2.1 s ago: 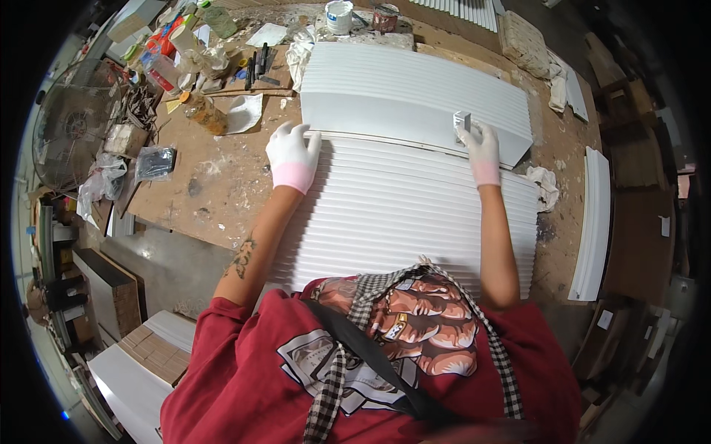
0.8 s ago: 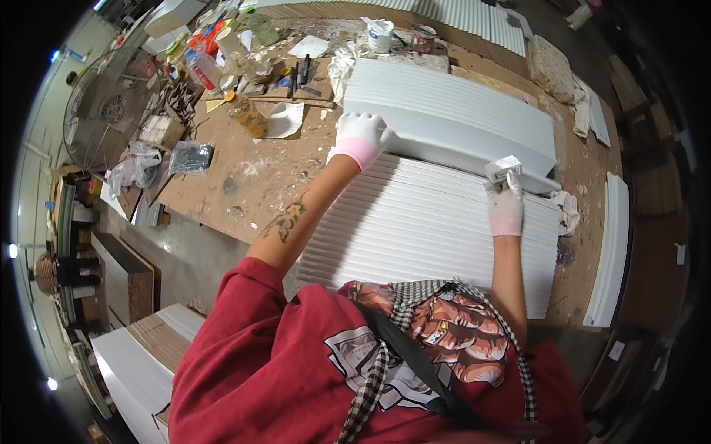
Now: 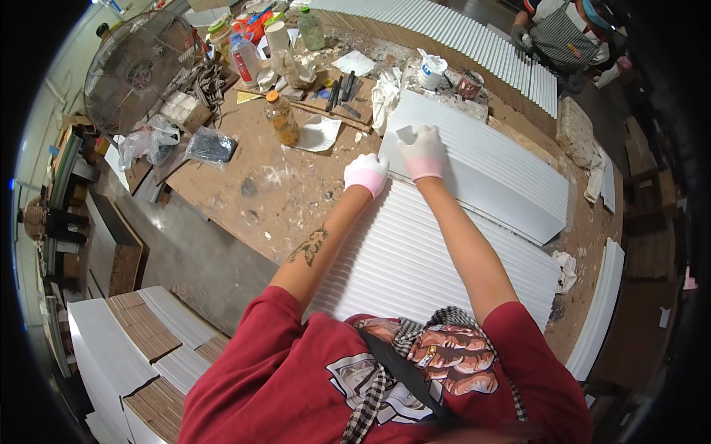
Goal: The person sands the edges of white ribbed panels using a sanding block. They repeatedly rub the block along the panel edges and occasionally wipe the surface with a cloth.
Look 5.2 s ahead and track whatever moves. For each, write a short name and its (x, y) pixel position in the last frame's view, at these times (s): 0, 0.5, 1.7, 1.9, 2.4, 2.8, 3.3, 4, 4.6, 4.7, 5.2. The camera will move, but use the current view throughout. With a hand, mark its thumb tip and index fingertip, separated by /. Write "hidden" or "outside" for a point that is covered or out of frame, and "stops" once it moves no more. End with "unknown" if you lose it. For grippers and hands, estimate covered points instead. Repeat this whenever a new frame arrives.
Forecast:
sanding block: (407, 134) (453, 153) (564, 225) (570, 232) (520, 195) (556, 221) (570, 231) (448, 197) (418, 186) stops
white wiping cloth: (564, 271) (564, 271) (564, 271) (564, 271) (564, 271) (564, 271) (564, 271) (564, 271) (561, 212) (549, 216) (562, 219)
left hand: (382, 158)/(374, 168) (381, 162)/(371, 167) (372, 161)/(365, 164) (374, 162)/(365, 164) (371, 158)/(362, 164) (371, 158)/(363, 164) (372, 163)/(370, 163) (448, 218)/(442, 190) (409, 195)/(416, 169) stops
right hand: (399, 140)/(414, 134) (443, 158)/(457, 156) (561, 220)/(566, 228) (570, 226)/(574, 234) (516, 194)/(524, 200) (550, 218)/(556, 224) (570, 227)/(569, 236) (518, 228)/(521, 220) (558, 206)/(557, 204) (522, 194)/(522, 192) (563, 213)/(559, 208)

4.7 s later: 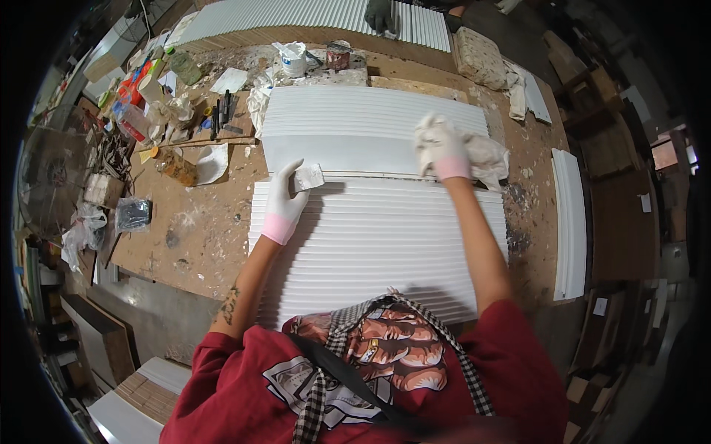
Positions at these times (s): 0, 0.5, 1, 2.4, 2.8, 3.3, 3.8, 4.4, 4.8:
sanding block: (308, 176) (310, 178) (312, 178) (317, 160) (277, 126) (270, 128) (349, 124) (402, 128) (432, 137)
white wiping cloth: (464, 152) (487, 149) (513, 189) stops
left hand: (303, 190)/(299, 161) (302, 189)/(300, 162) (306, 190)/(303, 165) (322, 183)/(308, 162) (322, 188)/(314, 177) (315, 185)/(312, 179) (315, 184)/(316, 179) (313, 184)/(315, 177) (311, 186)/(311, 176)
right hand: (428, 140)/(430, 138) (488, 142)/(482, 138) (466, 158)/(476, 145) (321, 158)/(318, 155) (273, 135)/(285, 120) (266, 137)/(278, 121) (340, 130)/(357, 122) (388, 132)/(403, 131) (424, 139)/(439, 138)

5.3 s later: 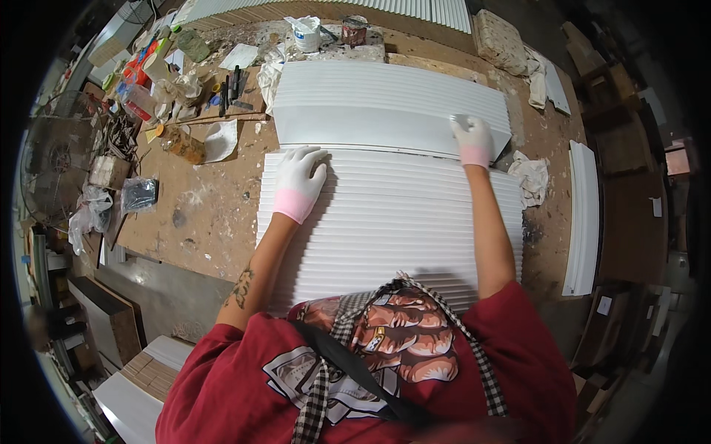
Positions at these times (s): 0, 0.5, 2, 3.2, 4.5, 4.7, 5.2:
sanding block: (460, 121) (508, 138) (378, 119) (279, 97) (468, 117) (454, 110) (517, 136)
left hand: (321, 164)/(322, 152) (321, 164)/(323, 153) (286, 162)/(295, 159) (289, 157)/(301, 152) (288, 160)/(299, 156) stops
right hand: (454, 124)/(469, 122) (504, 133)/(511, 140) (368, 123)/(383, 111) (277, 108)/(287, 94) (460, 115)/(476, 118) (447, 111)/(461, 111) (515, 130)/(523, 139)

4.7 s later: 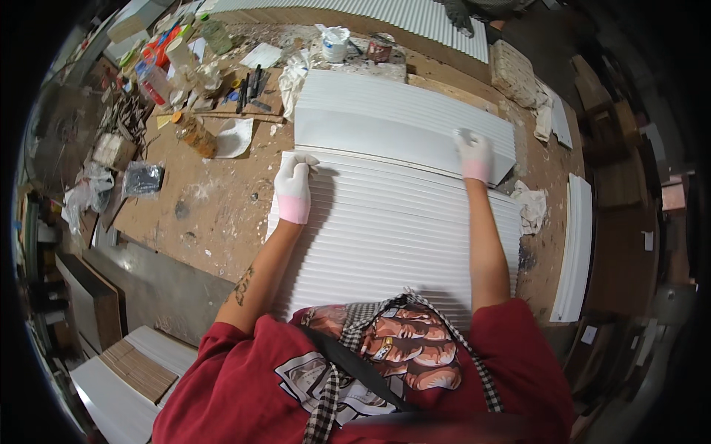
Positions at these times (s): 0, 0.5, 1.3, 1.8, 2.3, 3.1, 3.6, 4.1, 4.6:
sanding block: (464, 137) (520, 166) (502, 156) (516, 164) (436, 130) (458, 157) (465, 157) (476, 155) (416, 116)
left hand: (302, 166)/(314, 164) (302, 168)/(315, 167) (300, 169)/(312, 168) (301, 168)/(312, 168) (302, 166)/(314, 166) (356, 136)/(357, 111) (362, 138)/(360, 111) (354, 132)/(342, 135) (301, 134)/(297, 145)
right hand: (458, 136)/(470, 137) (519, 160)/(526, 169) (498, 152)/(508, 158) (514, 157)/(523, 165) (429, 131)/(442, 131) (459, 154)/(465, 156) (463, 154)/(469, 157) (468, 155)/(486, 152) (410, 119)/(414, 106)

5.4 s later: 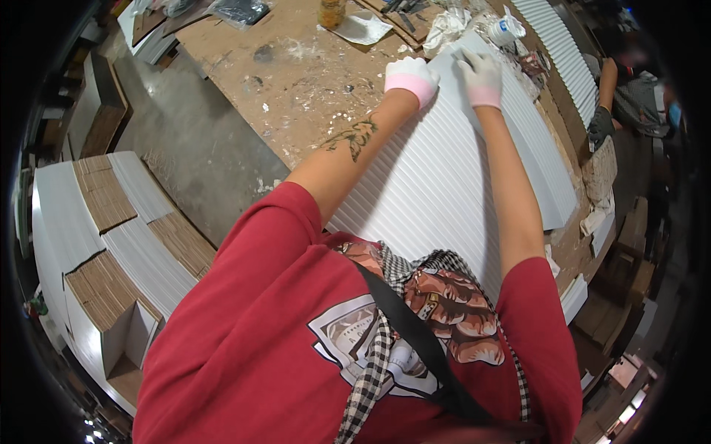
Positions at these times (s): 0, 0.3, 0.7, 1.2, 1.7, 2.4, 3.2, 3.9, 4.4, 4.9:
sanding block: (461, 58) (482, 82) (491, 92) (533, 145) (554, 195) (546, 176) (507, 114) (523, 142) (516, 146) (487, 95)
left hand: (434, 74)/(419, 78) (433, 71)/(417, 76) (431, 71)/(416, 74) (430, 70)/(415, 75) (429, 70)/(411, 72) (422, 65)/(405, 66) (424, 68)/(408, 72) (423, 68)/(407, 71) (469, 120)/(470, 98) (486, 110)/(483, 89)
right hand: (461, 63)/(462, 51) (482, 88)/(484, 76) (488, 95)/(498, 89) (528, 146)/(538, 143) (551, 192)/(559, 192) (543, 172)/(551, 177) (500, 110)/(508, 111) (520, 141)/(528, 140) (519, 150)/(518, 142) (494, 125)/(498, 117)

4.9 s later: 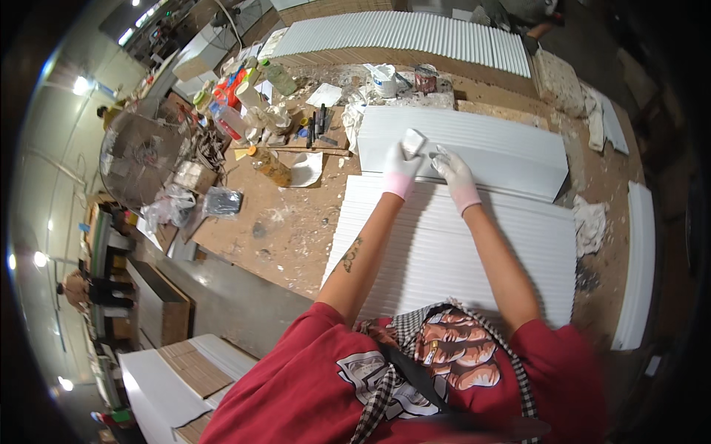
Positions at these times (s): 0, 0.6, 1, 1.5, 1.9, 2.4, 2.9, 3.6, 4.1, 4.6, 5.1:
sanding block: (413, 143) (375, 130) (361, 128) (376, 126) (369, 130) (366, 128) (370, 129) (375, 127) (386, 131) stops
putty knife: hidden hidden hidden (392, 53) (386, 69) (390, 67) (396, 80) (427, 59) (404, 116) (406, 121) (392, 129)
left hand: (421, 156)/(409, 142) (385, 130)/(370, 129) (362, 127)/(373, 130) (388, 129)/(375, 123) (381, 132)/(360, 126) (370, 129)/(362, 126) (375, 128)/(370, 121) (386, 128)/(375, 121) (399, 135)/(378, 122) (400, 135)/(379, 120) (398, 135)/(385, 123)
right hand: (433, 163)/(435, 151) (431, 109)/(431, 103) (366, 55)/(378, 36) (383, 44)/(392, 41) (390, 66)/(396, 66) (393, 66)/(395, 61) (405, 82)/(402, 78) (435, 56)/(434, 57) (419, 114)/(416, 110) (419, 119)/(416, 115) (408, 147)/(400, 138)

